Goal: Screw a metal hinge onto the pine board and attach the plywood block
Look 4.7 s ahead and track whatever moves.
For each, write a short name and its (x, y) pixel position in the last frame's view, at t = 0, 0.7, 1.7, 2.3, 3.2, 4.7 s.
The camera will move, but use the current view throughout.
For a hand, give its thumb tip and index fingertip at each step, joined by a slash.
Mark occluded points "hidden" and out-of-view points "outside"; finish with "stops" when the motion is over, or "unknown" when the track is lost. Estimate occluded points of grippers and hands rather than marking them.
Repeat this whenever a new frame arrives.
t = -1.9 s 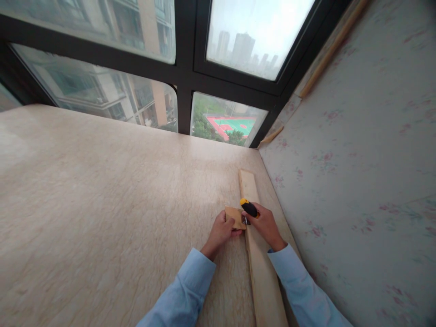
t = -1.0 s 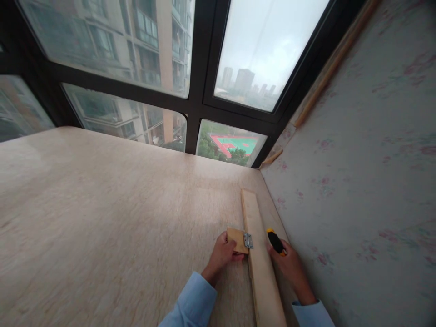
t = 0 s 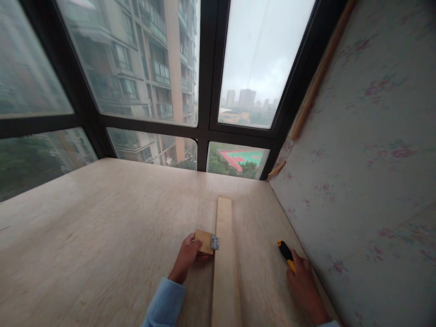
black and yellow screwdriver: (288, 258) (284, 258) (278, 259) stops
small plywood block: (204, 242) (163, 243) (152, 246) stops
long pine board: (225, 258) (183, 264) (175, 264) stops
metal hinge: (215, 243) (175, 241) (166, 243) (163, 243) (163, 241) (166, 241)
left hand: (203, 241)/(204, 236) (161, 243)/(163, 236) (152, 246)/(154, 240) (153, 244)/(153, 239) stops
right hand: (289, 267)/(287, 249) (284, 263)/(285, 250) (179, 263)/(177, 248) (162, 249)/(159, 247) (163, 247)/(160, 247) (168, 245)/(164, 241)

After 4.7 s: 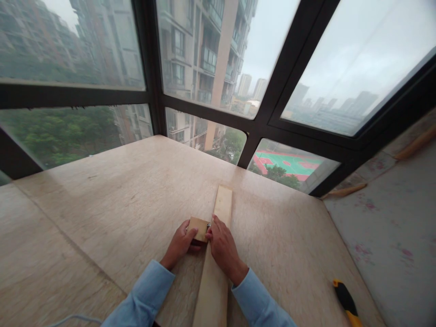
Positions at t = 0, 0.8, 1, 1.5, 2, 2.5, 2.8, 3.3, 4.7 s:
right hand: (211, 234)/(207, 228) (209, 236)/(206, 235) (208, 235)/(205, 234) (208, 233)/(206, 233) (208, 237)/(203, 237) (205, 233)/(206, 235) (205, 235)/(205, 232) (206, 233)/(206, 236) (205, 233)/(204, 236)

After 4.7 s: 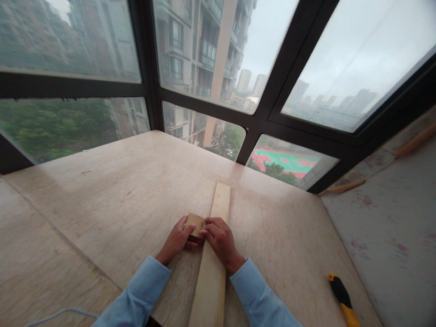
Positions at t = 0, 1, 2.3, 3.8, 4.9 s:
right hand: (202, 229)/(202, 232) (208, 220)/(201, 220) (206, 219)/(203, 220) (207, 219)/(206, 223) (209, 221)/(203, 224)

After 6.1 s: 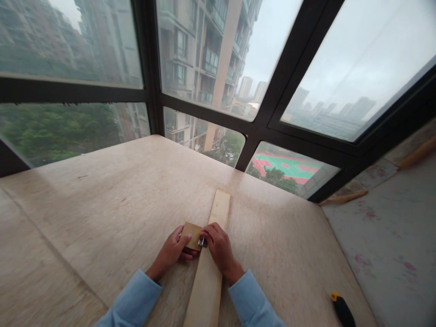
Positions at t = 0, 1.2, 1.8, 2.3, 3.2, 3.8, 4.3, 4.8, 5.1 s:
small plywood block: (192, 235) (192, 237) (192, 236) (192, 236) (192, 236) (191, 236) (186, 230) (177, 229) (175, 229)
left hand: (195, 234)/(192, 230) (196, 234)/(192, 229) (195, 235)/(193, 230) (195, 234)/(192, 230) (194, 234)/(193, 229) (192, 234)/(191, 229) (185, 228)/(184, 225) (179, 228)/(175, 222) (174, 228)/(167, 218)

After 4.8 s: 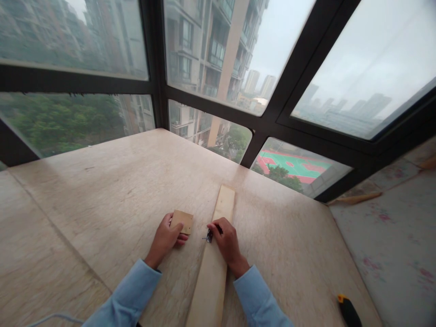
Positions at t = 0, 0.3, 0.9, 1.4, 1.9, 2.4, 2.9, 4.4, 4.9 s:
small metal screw: hidden hidden hidden hidden hidden (213, 225) (215, 218) (203, 219) (203, 219)
left hand: (183, 222)/(180, 216) (178, 222)/(172, 211) (178, 222)/(175, 210) (210, 241)/(212, 224) (210, 240)/(211, 221) (210, 240)/(211, 223) stops
right hand: (210, 224)/(210, 230) (211, 223)/(211, 230) (212, 227)/(211, 230) (213, 229)/(209, 229) (214, 229)/(209, 225) (217, 230)/(214, 224) (218, 220)/(216, 216) (210, 238)/(207, 243) (213, 240)/(209, 245)

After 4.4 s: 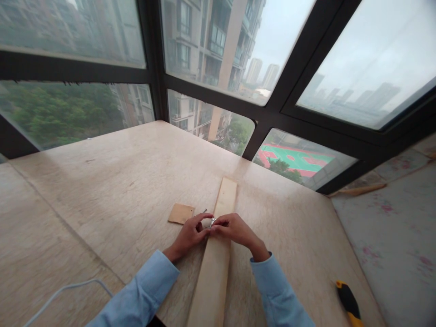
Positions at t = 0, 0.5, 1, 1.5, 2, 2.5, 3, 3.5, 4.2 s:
small metal screw: hidden hidden hidden (219, 228) (223, 217) (223, 215) (211, 202) (191, 201) (195, 202)
right hand: (212, 228)/(210, 232) (215, 230)/(212, 234) (211, 231)/(212, 233) (225, 231)/(223, 232) (226, 223)/(227, 223) (227, 222)/(226, 222) (215, 206)/(214, 208) (198, 202)/(196, 204) (248, 241)/(246, 243)

